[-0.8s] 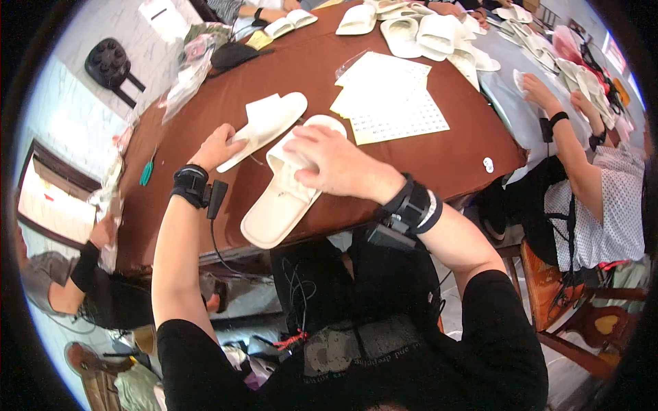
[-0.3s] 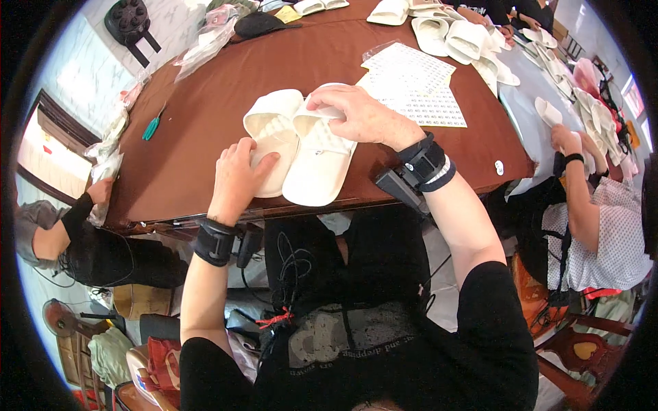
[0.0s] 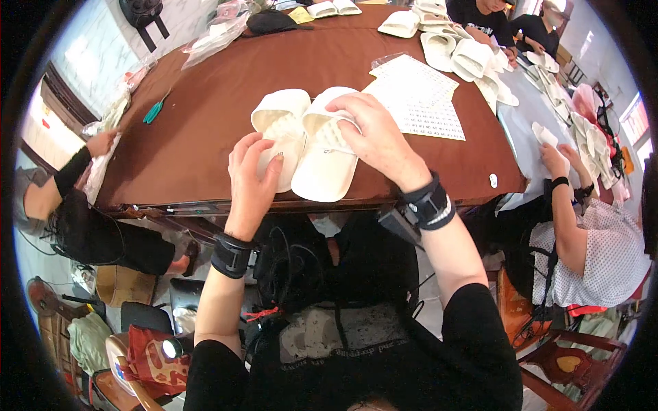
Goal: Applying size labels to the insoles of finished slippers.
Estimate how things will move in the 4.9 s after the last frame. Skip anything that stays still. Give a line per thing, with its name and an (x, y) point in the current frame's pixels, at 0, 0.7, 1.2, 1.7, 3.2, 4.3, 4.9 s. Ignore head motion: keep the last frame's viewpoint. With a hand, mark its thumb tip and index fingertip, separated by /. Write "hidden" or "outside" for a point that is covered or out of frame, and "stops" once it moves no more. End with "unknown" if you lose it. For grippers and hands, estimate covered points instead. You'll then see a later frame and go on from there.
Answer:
left hand: (280, 160)/(270, 145) (317, 184)/(314, 167) (318, 184)/(315, 167) (318, 186)/(314, 167) (322, 180)/(339, 156) (323, 177)/(336, 158) (319, 178)/(329, 160)
right hand: (342, 126)/(330, 113) (339, 150)/(328, 137) (338, 146)/(331, 133) (343, 154)/(338, 145) (354, 154)/(344, 143) (359, 144)/(350, 129) (352, 150)/(341, 137)

